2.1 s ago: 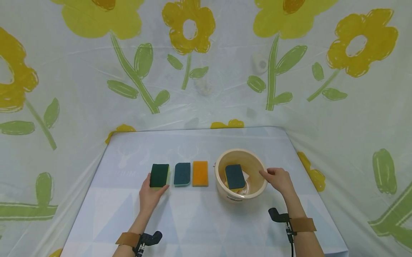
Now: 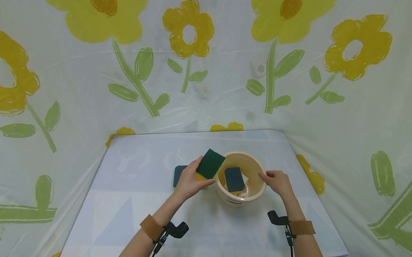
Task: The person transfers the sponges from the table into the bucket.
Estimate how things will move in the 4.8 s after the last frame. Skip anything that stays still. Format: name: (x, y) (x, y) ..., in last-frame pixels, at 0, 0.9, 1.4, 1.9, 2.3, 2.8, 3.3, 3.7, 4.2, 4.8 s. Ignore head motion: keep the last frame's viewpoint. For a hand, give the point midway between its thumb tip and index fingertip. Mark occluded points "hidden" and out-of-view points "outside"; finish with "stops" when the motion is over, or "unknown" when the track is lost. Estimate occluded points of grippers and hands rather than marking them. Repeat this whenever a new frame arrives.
dark green and yellow sponge: (210, 165) (228, 167) (234, 169) (240, 171) (238, 175) (235, 178) stops
left hand: (207, 169) (224, 171) (232, 173) (237, 174) (238, 173) (234, 171) (224, 166) (206, 166) (189, 168) (178, 173)

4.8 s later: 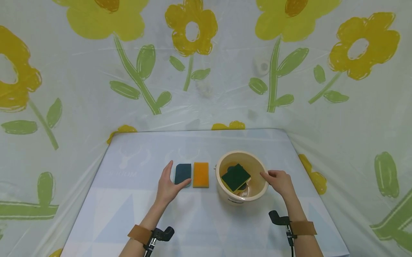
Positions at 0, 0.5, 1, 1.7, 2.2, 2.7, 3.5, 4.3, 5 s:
blue sponge: (183, 173) (183, 173) (183, 173) (183, 175) (183, 174) (183, 174) hidden (183, 174) (173, 174)
left hand: (179, 171) (174, 176) (174, 179) (179, 179) stops

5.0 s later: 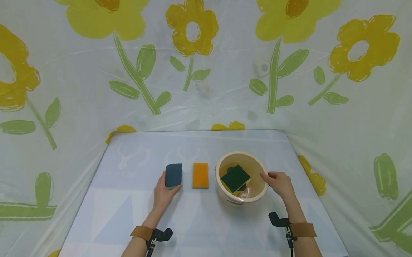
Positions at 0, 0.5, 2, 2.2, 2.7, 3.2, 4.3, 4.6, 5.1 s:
blue sponge: (173, 175) (171, 174) (183, 168) (187, 168) (195, 167) (203, 166) (223, 169) (228, 170) (234, 171)
left hand: (170, 180) (168, 178) (180, 172) (184, 172) (192, 171) (200, 169) (220, 172) (225, 173) (232, 174)

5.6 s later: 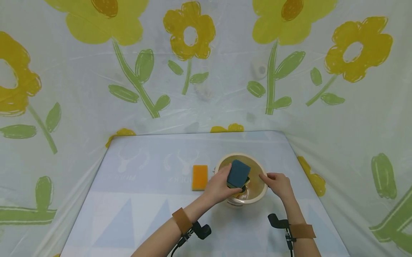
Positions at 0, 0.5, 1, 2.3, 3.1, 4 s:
left hand: (236, 177) (236, 176) (228, 173) (196, 175) (197, 180) (199, 180)

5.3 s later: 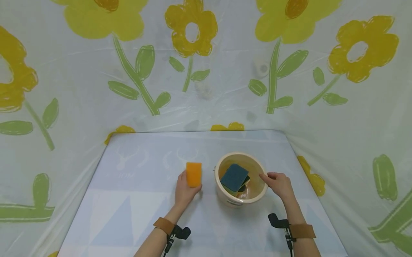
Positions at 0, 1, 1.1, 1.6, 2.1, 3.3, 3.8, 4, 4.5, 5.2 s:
orange sponge: (194, 175) (187, 169) (187, 168) (189, 165) (193, 163) (216, 164) (224, 166) (228, 167) (234, 168) (238, 169)
left hand: (192, 178) (185, 173) (186, 172) (187, 169) (192, 166) (214, 168) (223, 170) (226, 171) (232, 172) (236, 173)

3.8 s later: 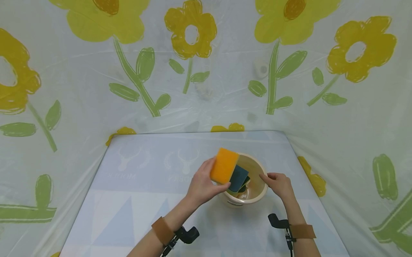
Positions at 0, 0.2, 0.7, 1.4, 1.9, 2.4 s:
orange sponge: (224, 166) (227, 167) (233, 168) (238, 169) (238, 171) hidden
left hand: (223, 171) (226, 171) (231, 172) (236, 174) (236, 176) unknown

